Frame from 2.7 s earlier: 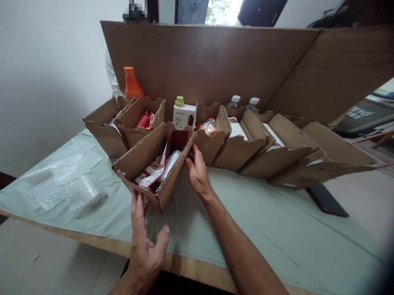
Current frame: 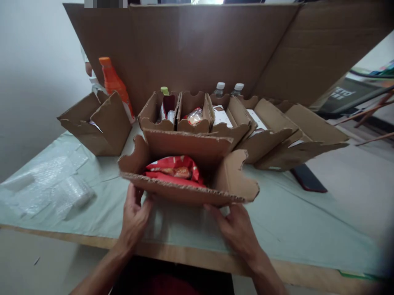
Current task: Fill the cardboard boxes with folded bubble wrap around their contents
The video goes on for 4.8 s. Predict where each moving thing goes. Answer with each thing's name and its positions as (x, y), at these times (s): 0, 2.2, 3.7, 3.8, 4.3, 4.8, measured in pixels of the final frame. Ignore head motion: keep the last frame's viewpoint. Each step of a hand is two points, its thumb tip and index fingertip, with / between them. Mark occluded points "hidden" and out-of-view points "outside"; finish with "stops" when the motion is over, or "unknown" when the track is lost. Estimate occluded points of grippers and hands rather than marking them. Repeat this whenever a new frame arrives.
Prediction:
cardboard box with red snack bags: (185, 170) (191, 150) stops
long bubble wrap strip: (74, 195) (186, 240) (139, 214) (135, 210) (136, 208) (135, 197)
left hand: (153, 190)/(147, 176) (180, 233)/(183, 221) (135, 153)/(140, 147) (139, 156)/(144, 146) (100, 260)/(121, 243) (123, 221)/(125, 199)

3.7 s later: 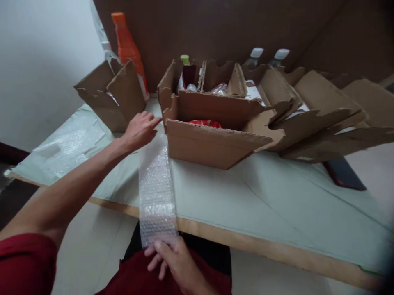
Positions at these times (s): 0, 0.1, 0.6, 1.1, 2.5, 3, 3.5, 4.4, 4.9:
long bubble wrap strip: (156, 190) (151, 186) (151, 184) (149, 175) (149, 178) (150, 187) (159, 185) (312, 131) (265, 133)
left hand: (153, 132)/(158, 126) (157, 135)/(162, 125) (123, 223)/(141, 212) (142, 194)/(143, 175) (135, 199)/(139, 193) (138, 197)/(141, 189) (135, 192)/(139, 184) (179, 148)/(186, 119) (184, 142)/(195, 141)
right hand: (156, 244)/(149, 254) (152, 237)/(145, 242) (153, 233)/(142, 245) (161, 222)/(154, 215) (155, 196)/(148, 193) (157, 196)/(152, 191) (159, 190)/(158, 183) (294, 158)/(297, 138) (214, 117)/(233, 123)

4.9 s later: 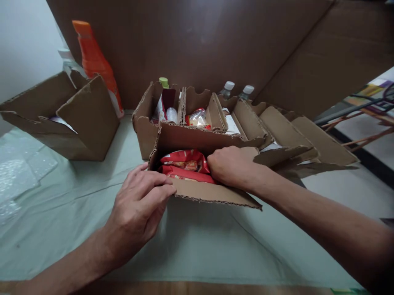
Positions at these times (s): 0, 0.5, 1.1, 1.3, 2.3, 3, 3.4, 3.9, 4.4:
cardboard box with red snack bags: (200, 168) (198, 165) (214, 182) (216, 263) (112, 161) (111, 120) stops
cardboard box with white and purple packs: (68, 117) (68, 117) (68, 117) (68, 117) (68, 117) (68, 117) (68, 117) (68, 117) (52, 117)
long bubble wrap strip: (256, 187) (227, 175) (227, 175) (227, 175) (227, 175) hidden hidden hidden hidden
right hand: (195, 147)/(215, 157) (234, 193)/(235, 177) (227, 237)/(231, 230) unknown

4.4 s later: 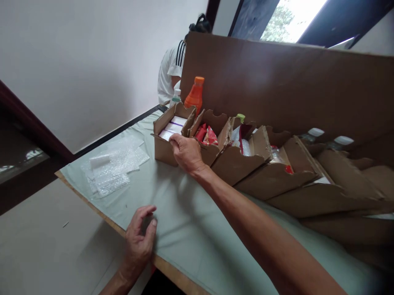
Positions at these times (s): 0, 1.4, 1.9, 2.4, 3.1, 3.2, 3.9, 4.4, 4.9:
cardboard box with white and purple packs: (172, 134) (330, 235) stops
flat bubble wrap sheet: (117, 166) (117, 166) (122, 157) (168, 187) outside outside (257, 289) (261, 294) outside
left hand: (152, 217)/(154, 209) (233, 232)/(235, 210) (130, 171)/(130, 170) (184, 205)/(185, 209) outside outside/(276, 274) outside/(259, 278) (222, 256)/(228, 243) (244, 266)/(233, 227)

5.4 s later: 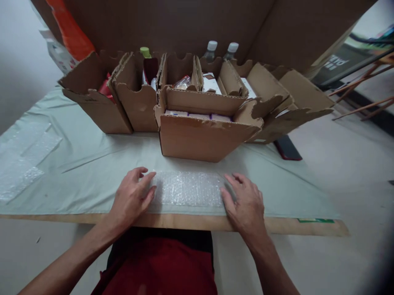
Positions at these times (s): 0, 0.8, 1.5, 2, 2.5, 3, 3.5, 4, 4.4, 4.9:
cardboard box with white and purple packs: (203, 127) (203, 127) (203, 127) (203, 127) (203, 127) (220, 141) (228, 158) (62, 153) (33, 147) (66, 97)
flat bubble wrap sheet: (187, 189) (188, 192) (211, 106) (215, 122) (220, 144) stops
right hand: (218, 186)/(215, 175) (211, 182)/(210, 181) (239, 102)/(234, 107) unknown

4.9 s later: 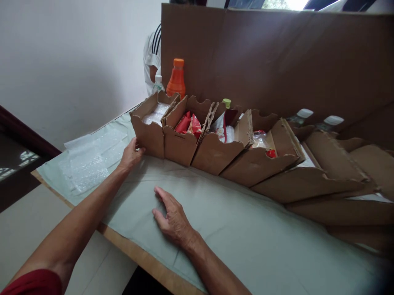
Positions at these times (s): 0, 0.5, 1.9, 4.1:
bubble wrap sheet with curled end: hidden hidden outside (234, 264)
left hand: (144, 150)/(144, 139) (150, 199)/(156, 187) (216, 206)/(215, 202) (221, 215)/(229, 211)
right hand: (155, 212)/(153, 186) (153, 211)/(146, 207) outside (357, 196)/(361, 199)

